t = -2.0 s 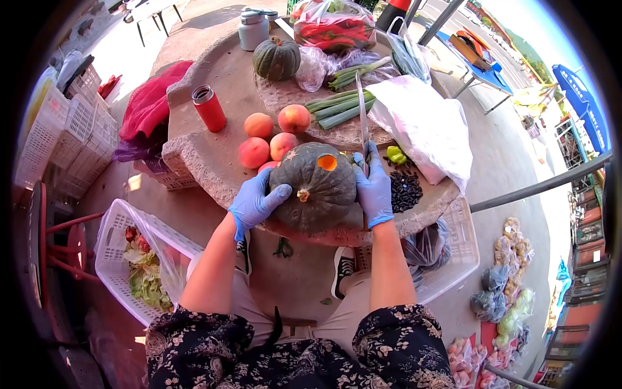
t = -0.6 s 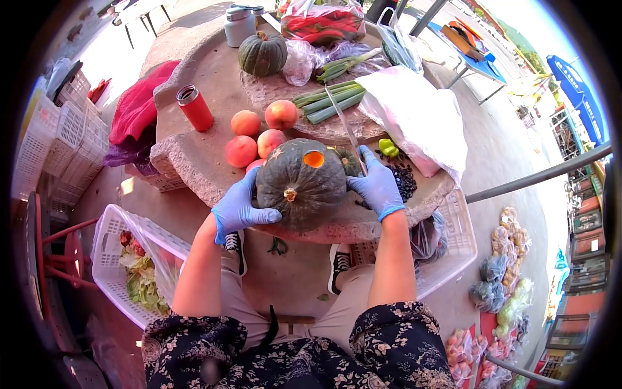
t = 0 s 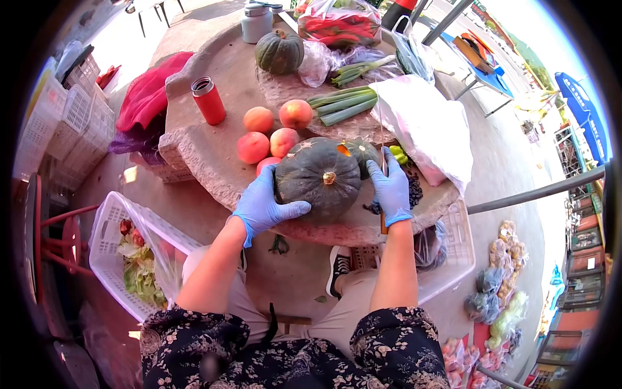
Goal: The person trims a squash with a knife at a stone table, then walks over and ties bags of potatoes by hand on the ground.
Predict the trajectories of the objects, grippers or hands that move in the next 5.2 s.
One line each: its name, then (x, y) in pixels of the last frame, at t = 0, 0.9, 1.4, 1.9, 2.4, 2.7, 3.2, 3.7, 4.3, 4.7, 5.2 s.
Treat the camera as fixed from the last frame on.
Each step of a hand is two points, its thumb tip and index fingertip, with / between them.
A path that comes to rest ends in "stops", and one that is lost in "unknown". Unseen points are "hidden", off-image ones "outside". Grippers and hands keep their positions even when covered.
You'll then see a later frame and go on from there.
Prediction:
knife with wooden handle: (384, 170) (364, 145) (369, 156) (377, 172) (370, 199) stops
green and orange squash: (279, 53) (279, 53) (279, 53) (279, 53) (279, 53) (279, 53) (284, 55) (289, 65) (293, 74) (295, 76) (302, 80)
left hand: (307, 207)/(283, 167) (301, 200)/(269, 167) (279, 170)/(270, 168) (267, 164)/(267, 162) (230, 144)/(235, 141) (216, 119)/(224, 114) (219, 94)/(228, 91) (237, 90)/(245, 87) (254, 88)/(261, 82) stops
right hand: (370, 163)/(388, 148) (359, 170)/(385, 148) (357, 180)/(388, 160) (356, 193)/(377, 174) (304, 138)/(318, 127) (269, 43)/(283, 53) (283, 33)/(306, 39) (304, 58)/(303, 41) (319, 67)/(295, 46) (301, 52)/(290, 48) (298, 49)/(298, 52)

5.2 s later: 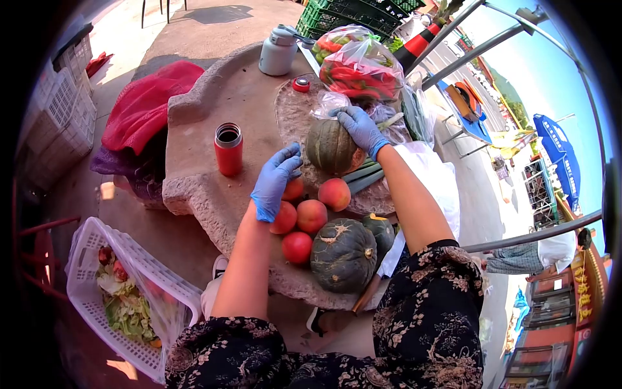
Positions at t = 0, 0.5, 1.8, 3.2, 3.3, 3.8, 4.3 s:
green and orange squash: (333, 146) (337, 138) (349, 147) stops
red-orange peach: (283, 217) (283, 217) (285, 215) (242, 202) stops
red-orange peach: (334, 194) (334, 194) (338, 202) (313, 205) stops
left hand: (295, 157)/(298, 147) (280, 155)/(286, 146) (294, 227)/(286, 197) (341, 273)/(346, 259) (341, 321)/(349, 308) (270, 298)/(268, 297) (255, 289)/(255, 283)
right hand: (341, 115)/(336, 115) (341, 119)/(342, 116) (332, 207)/(345, 193) (437, 319)/(427, 311) (403, 326)/(392, 321) (288, 308)/(289, 309) (266, 296)/(272, 285)

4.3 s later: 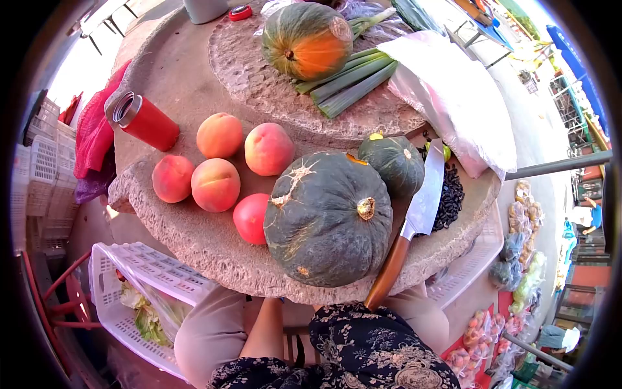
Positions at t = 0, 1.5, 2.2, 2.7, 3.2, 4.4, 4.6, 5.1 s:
left hand: (274, 262)/(275, 254) (141, 373)/(130, 361) outside/(323, 371) (478, 325)/(481, 295) (476, 335)/(474, 330) (469, 300)/(476, 299) (468, 289)/(477, 287) (475, 291)/(478, 289)
right hand: (286, 268)/(291, 253) outside (320, 388)/(309, 376) (469, 298)/(463, 290) (469, 333)/(465, 328) (496, 368)/(499, 363) (494, 371)/(498, 363) (500, 362)/(502, 353)

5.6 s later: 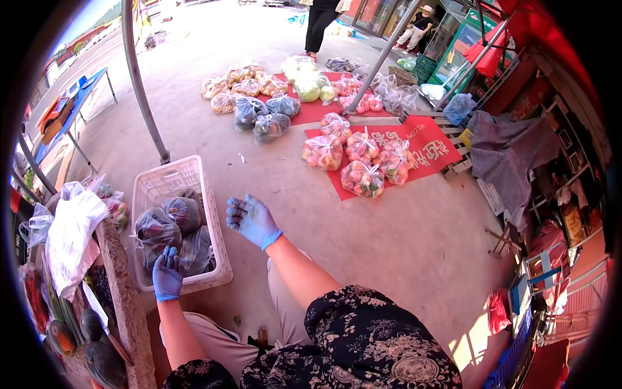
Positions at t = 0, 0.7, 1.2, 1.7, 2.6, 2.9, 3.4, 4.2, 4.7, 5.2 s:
left hand: (161, 256)/(166, 247) (160, 256)/(165, 246) (161, 254)/(166, 247) (160, 254)/(166, 251) (170, 235)/(179, 227) (167, 240)/(180, 226) (252, 235)/(267, 223) (283, 164)/(293, 165) (272, 137)/(281, 138) (256, 102)/(268, 106)
right hand: (248, 195)/(233, 202) (246, 196)/(230, 203) (238, 199)/(222, 205) (223, 210)/(212, 218) (193, 223)/(187, 230) (197, 219)/(190, 228) (337, 196)/(316, 200) (308, 163)/(295, 168) (316, 146)/(303, 147) (300, 116)/(285, 120)

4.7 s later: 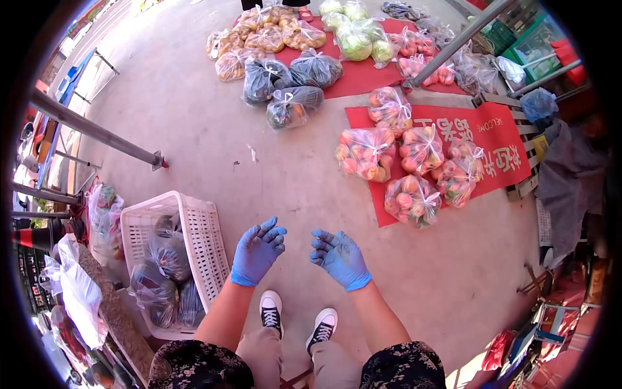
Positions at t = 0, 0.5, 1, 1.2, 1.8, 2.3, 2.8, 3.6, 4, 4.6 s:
left hand: (256, 226)/(275, 219) (172, 284)/(202, 281) (115, 100)/(142, 96) (125, 49)/(146, 49) (126, 16)/(139, 13) (122, 21)/(132, 20) outside outside (199, 15)/(199, 21) (218, 34)/(219, 37)
right hand: (342, 232)/(317, 233) (279, 308)/(247, 307) (224, 95)/(197, 111) (248, 21)/(228, 32) outside outside/(168, 1) outside outside (214, 21)/(223, 21) (225, 31)/(225, 35)

